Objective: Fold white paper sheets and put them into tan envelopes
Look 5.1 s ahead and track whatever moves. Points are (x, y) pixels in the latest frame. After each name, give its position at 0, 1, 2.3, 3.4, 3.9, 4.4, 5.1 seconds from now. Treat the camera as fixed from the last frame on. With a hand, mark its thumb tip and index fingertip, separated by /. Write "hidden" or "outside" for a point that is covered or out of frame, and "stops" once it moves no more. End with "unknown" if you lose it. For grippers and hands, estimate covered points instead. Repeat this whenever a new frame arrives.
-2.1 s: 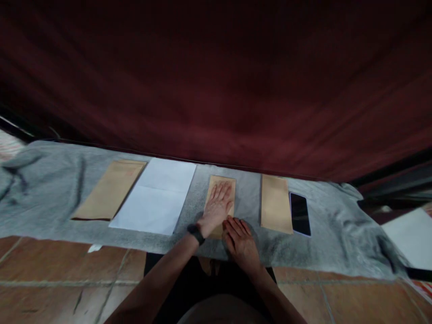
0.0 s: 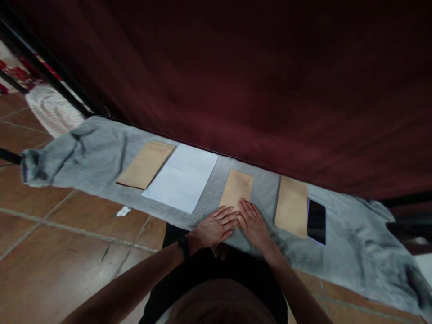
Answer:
left hand: (233, 233)/(241, 222) (230, 227)/(238, 221) (239, 229)/(243, 214) (241, 211)/(245, 199) (231, 241)/(240, 223) (229, 243)/(235, 221) (224, 234)/(227, 217)
right hand: (240, 218)/(238, 204) (243, 229)/(239, 219) (240, 237)/(238, 224) (240, 237)/(239, 222) (240, 238)/(238, 223) (240, 240)/(238, 224) (235, 238)/(235, 223)

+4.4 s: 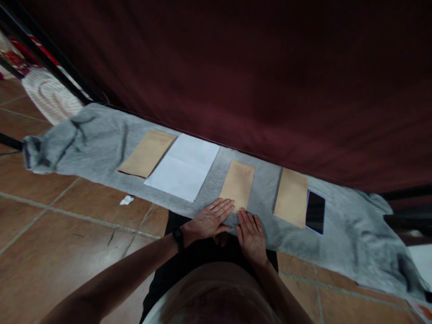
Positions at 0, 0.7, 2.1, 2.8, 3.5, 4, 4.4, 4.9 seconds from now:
left hand: (230, 229)/(236, 209) (225, 222)/(228, 205) (231, 193)/(223, 180) (246, 192)/(248, 182) (248, 184)/(250, 174) (248, 187)/(251, 176) (245, 206)/(251, 194) (240, 226)/(248, 211)
right hand: (240, 227)/(238, 213) (235, 226)/(236, 211) (252, 211)/(250, 212) (238, 213)/(231, 221) (243, 220)/(240, 207) (240, 224)/(242, 207) (242, 224)/(246, 208) (243, 227)/(247, 211)

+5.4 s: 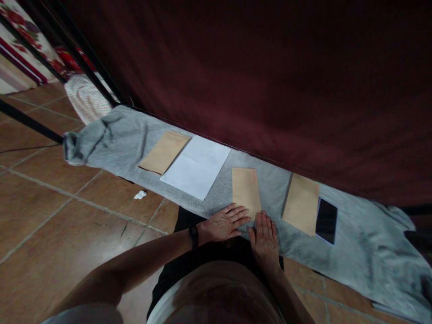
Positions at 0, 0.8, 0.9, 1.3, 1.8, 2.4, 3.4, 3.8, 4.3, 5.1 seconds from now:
tan envelope: (246, 193) (247, 190) (248, 189) (249, 189) (248, 192) (247, 192) (256, 189) stops
left hand: (242, 234)/(250, 221) (246, 224)/(252, 217) (246, 223)/(252, 218) (248, 223)/(252, 217) (245, 201)/(247, 187) (254, 192)/(257, 182) (246, 199)/(243, 189) (254, 186)/(257, 177) (262, 185)/(266, 177) (249, 216)/(257, 201)
right hand: (250, 231)/(258, 215) (261, 223)/(260, 211) (263, 221)/(264, 210) (257, 215)/(256, 216) (257, 214)/(255, 216) (256, 212)/(255, 215) (251, 215)/(244, 206) (249, 217)/(250, 202) stops

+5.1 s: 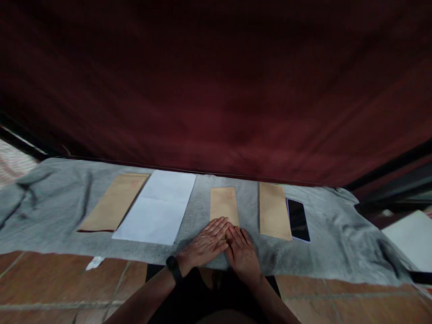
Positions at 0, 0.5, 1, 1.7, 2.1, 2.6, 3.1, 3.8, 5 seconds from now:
tan envelope: (224, 213) (225, 214) (225, 214) (230, 210) (268, 202) (275, 208) stops
white paper sheet: (158, 204) (158, 204) (158, 204) (158, 204) (158, 204) (158, 204) (158, 204) (158, 204) (215, 225)
left hand: (227, 246)/(232, 226) (221, 263)/(224, 239) (214, 247)/(216, 231) (233, 235)/(226, 217) (239, 238)/(238, 231) (231, 245)/(232, 240) (228, 248)/(232, 241) (179, 233)/(168, 222) (239, 263)/(240, 242)
right hand: (228, 245)/(225, 231) (227, 255)/(222, 238) (233, 257)/(228, 240) (240, 244)/(235, 229) (269, 230)/(264, 236) (274, 231)/(273, 236) (272, 228)/(267, 233) (254, 240)/(249, 242) (239, 234)/(238, 232)

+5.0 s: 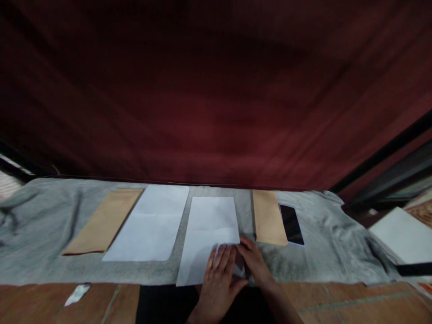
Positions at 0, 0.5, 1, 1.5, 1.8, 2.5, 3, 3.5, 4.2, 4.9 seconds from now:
white paper sheet: (211, 236) (214, 231) stops
left hand: (237, 274)/(236, 251) (206, 249)/(206, 234) (203, 235)/(201, 221) (191, 222)/(192, 209) (195, 220)/(196, 209) (208, 214)/(206, 204) (210, 206)/(209, 196) (210, 231)/(211, 215) (199, 258)/(197, 238) (206, 274)/(210, 251)
right hand: (235, 242)/(234, 241) (240, 241)/(236, 229) (221, 235)/(221, 221) (221, 234)/(222, 220) (220, 233)/(220, 219) (220, 224)/(219, 214) (220, 206)/(223, 197) (218, 227)/(218, 214) (231, 256)/(233, 236) (230, 269)/(228, 248)

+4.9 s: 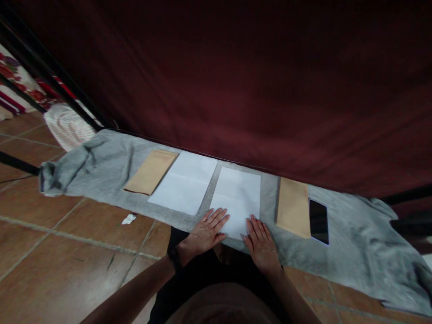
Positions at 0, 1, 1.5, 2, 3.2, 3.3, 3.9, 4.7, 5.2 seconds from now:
white paper sheet: (236, 200) (235, 207) (238, 209) (240, 201) (240, 195) stops
left hand: (225, 235)/(231, 218) (211, 235)/(224, 227) (208, 221)/(215, 220) (215, 212)/(216, 214) (221, 189)/(217, 191) (221, 189)/(217, 191) (221, 189)/(218, 189) (235, 194)/(233, 182) (235, 195)/(234, 183)
right hand: (246, 238)/(247, 221) (260, 242)/(251, 230) (263, 243)/(254, 230) (261, 224)/(258, 222) (260, 200)/(263, 202) (260, 200)/(263, 201) (242, 199)/(245, 189) (245, 197)/(247, 187) (242, 194)/(246, 185)

